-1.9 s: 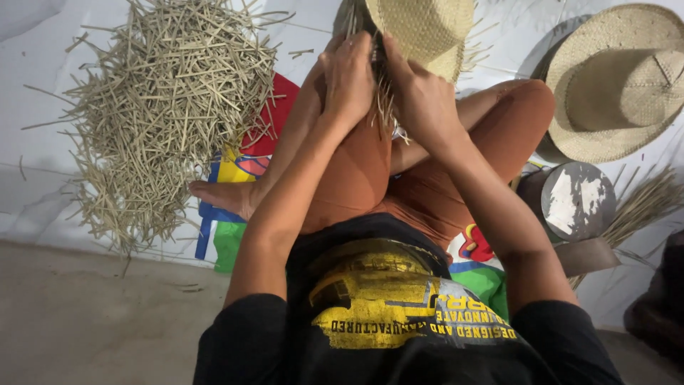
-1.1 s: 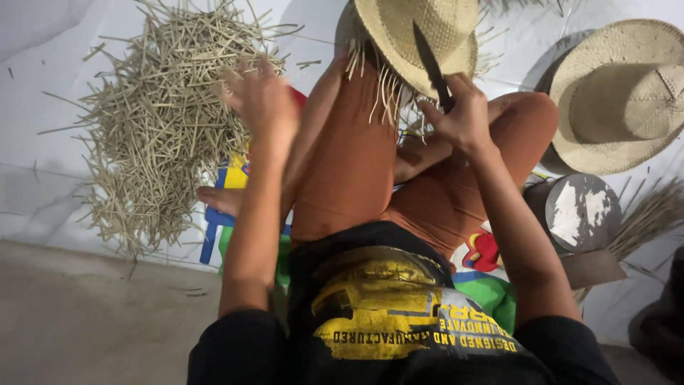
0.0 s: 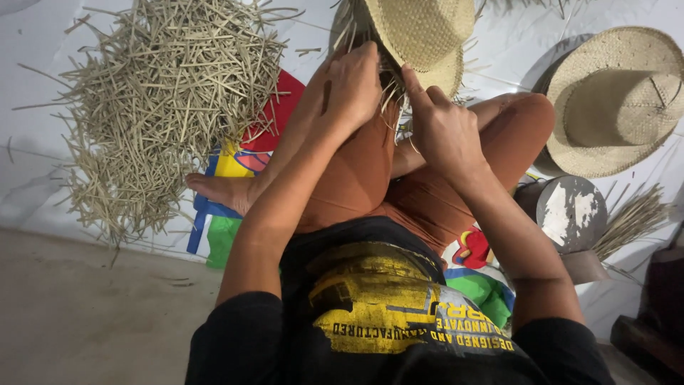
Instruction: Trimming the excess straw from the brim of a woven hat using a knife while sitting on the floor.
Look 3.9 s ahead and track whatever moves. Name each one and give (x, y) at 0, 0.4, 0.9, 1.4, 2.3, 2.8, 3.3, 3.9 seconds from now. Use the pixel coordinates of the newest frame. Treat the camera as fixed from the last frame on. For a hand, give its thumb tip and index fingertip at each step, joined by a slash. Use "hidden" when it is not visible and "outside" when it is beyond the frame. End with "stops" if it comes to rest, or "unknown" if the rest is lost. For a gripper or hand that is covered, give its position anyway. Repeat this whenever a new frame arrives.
dark-bladed knife: (395, 71) (416, 69) (438, 67) (420, 79) (396, 79) (419, 78) (438, 76) (427, 73)
left hand: (373, 66)/(374, 66) (383, 76)/(391, 55) (320, 70)/(307, 58) (381, 77)/(371, 73) (370, 75)/(375, 74) (386, 91)/(396, 63) (396, 82)/(365, 72) (374, 68)/(366, 72)
right hand: (426, 108)/(411, 64) (406, 87)/(399, 46) (438, 99)/(442, 85) (418, 112)/(423, 96) (426, 117)/(415, 73) (416, 101)/(410, 59) (433, 108)/(439, 88) (430, 110)/(435, 78)

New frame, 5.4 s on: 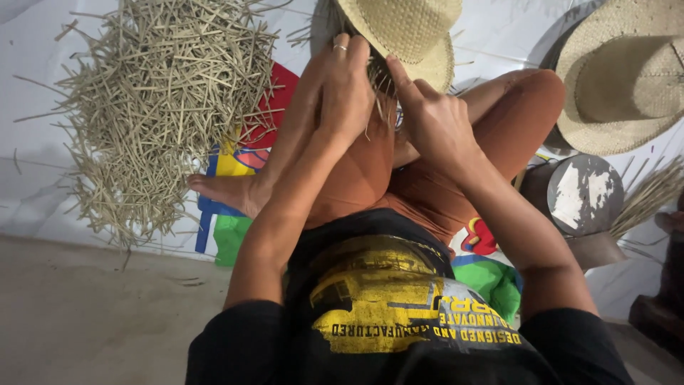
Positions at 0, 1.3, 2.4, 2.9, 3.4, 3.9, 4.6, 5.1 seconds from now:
woven straw hat with frayed brim: (404, 30) (401, 35) (427, 33) (426, 31) (419, 32) (420, 31) (413, 33) (408, 36)
dark-bladed knife: (382, 66) (440, 73) (393, 62) (439, 45) (429, 64) (396, 59) (383, 58) (384, 66)
left hand: (359, 71)/(364, 56) (318, 74)/(291, 55) (370, 51)/(368, 54) (312, 49)/(284, 34) (383, 72)/(372, 62) (366, 57)/(368, 56) (364, 64)/(374, 49) (353, 55)/(357, 54)
right hand: (412, 108)/(397, 56) (437, 106)/(447, 95) (417, 113)/(410, 58) (438, 78)/(448, 39) (426, 96)/(430, 78) (420, 99)/(413, 55) (409, 92)/(397, 38) (421, 108)/(403, 62)

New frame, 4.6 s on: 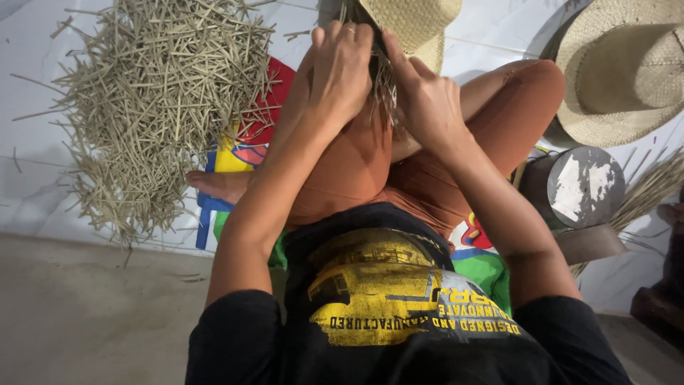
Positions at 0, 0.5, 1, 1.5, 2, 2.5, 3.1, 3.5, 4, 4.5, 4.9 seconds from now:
woven straw hat with frayed brim: (409, 24) (404, 26) (404, 19) (425, 27) (424, 27) (426, 27) (423, 30) (415, 33) (416, 29) stops
dark-bladed knife: (379, 49) (380, 57) (440, 38) (409, 63) (392, 45) (389, 52) (379, 48) (432, 37) (398, 52) (389, 52) (399, 54)
left hand: (360, 56)/(370, 40) (349, 47)/(352, 46) (247, 60)/(244, 44) (371, 61)/(353, 36) (373, 37)/(370, 52) (371, 39)/(366, 46) (373, 61)/(370, 50) (245, 46)/(252, 29) (383, 70)/(359, 37) (368, 56)/(372, 55) (381, 64)/(389, 52)
right hand: (406, 84)/(393, 28) (418, 100)/(399, 53) (439, 74)/(437, 47) (410, 93)/(416, 74) (421, 96)/(410, 44) (421, 104)/(404, 45) (406, 95)/(394, 42) (447, 84)/(449, 27) (433, 103)/(417, 49) (430, 100)/(407, 50) (413, 81)/(398, 32)

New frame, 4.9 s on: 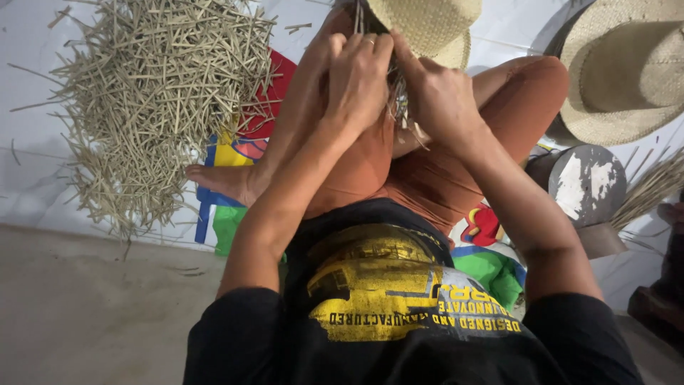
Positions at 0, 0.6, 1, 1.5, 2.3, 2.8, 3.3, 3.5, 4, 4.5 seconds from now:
dark-bladed knife: (401, 50) (417, 53) (427, 55) (396, 51) (411, 49) (420, 48) (394, 66) (388, 63) (416, 35) (407, 69)
left hand: (382, 60)/(391, 47) (387, 65)/(397, 58) (353, 44)/(325, 22) (366, 49)/(359, 48) (369, 62)/(379, 47) (363, 61)/(346, 58) (373, 71)/(379, 73) (364, 70)/(372, 65) (224, 53)/(228, 29) (391, 75)/(383, 76)
right hand: (414, 78)/(401, 27) (400, 101)/(392, 71) (419, 93)/(428, 68) (421, 94)/(413, 48) (403, 91)/(391, 46) (442, 92)/(438, 44) (433, 111)/(414, 64) (427, 110)/(407, 61) (439, 79)/(433, 32) (443, 109)/(425, 68)

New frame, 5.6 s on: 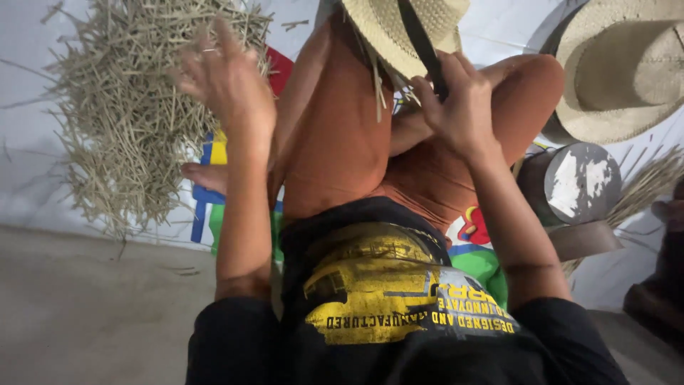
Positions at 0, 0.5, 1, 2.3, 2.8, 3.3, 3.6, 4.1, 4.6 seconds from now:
woven straw hat with frayed brim: (406, 28) outside outside outside outside outside outside outside outside
dark-bladed knife: (422, 47) outside outside (492, 91) (489, 105) (488, 64) (489, 72) (480, 89) (489, 107)
left hand: (263, 56)/(256, 39) (434, 47)/(432, 39) (458, 37)/(461, 45) (470, 26)/(467, 32) (277, 1)/outside (456, 20)/(450, 24) (447, 34)/(450, 31) (439, 35)/(442, 25) outside
right hand: (420, 85)/(427, 56) (460, 42)/(456, 42) (489, 46)/(489, 44) (503, 49)/(495, 16) (500, 45)/(485, 17) (503, 27)/(470, 7) (499, 45)/(474, 14) (483, 47)/(465, 17) (493, 44)/(473, 12)

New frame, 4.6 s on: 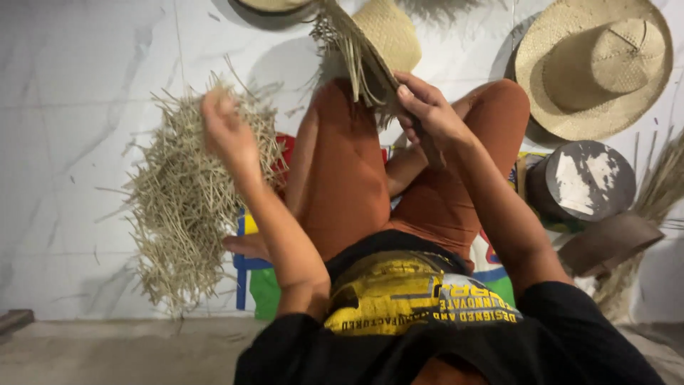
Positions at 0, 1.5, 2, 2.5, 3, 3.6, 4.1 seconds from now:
woven straw hat with frayed brim: (374, 45) (365, 57) (363, 48) (362, 47) (361, 52) (355, 44) (352, 43)
dark-bladed knife: (421, 130) (425, 133) (409, 107) (411, 121) (420, 126) (402, 99) (401, 111)
left hand: (231, 104)/(228, 86) (329, 92)/(326, 89) (379, 91)/(381, 94) (372, 91)/(377, 84) (285, 93)/(275, 71) (376, 89)/(379, 84) (367, 86)/(368, 78)
right hand: (400, 88)/(384, 73) (408, 91)/(397, 79) (397, 78)/(376, 68) (395, 91)/(380, 76) (402, 89)/(391, 78) (395, 78)/(374, 68) (385, 87)/(371, 74)

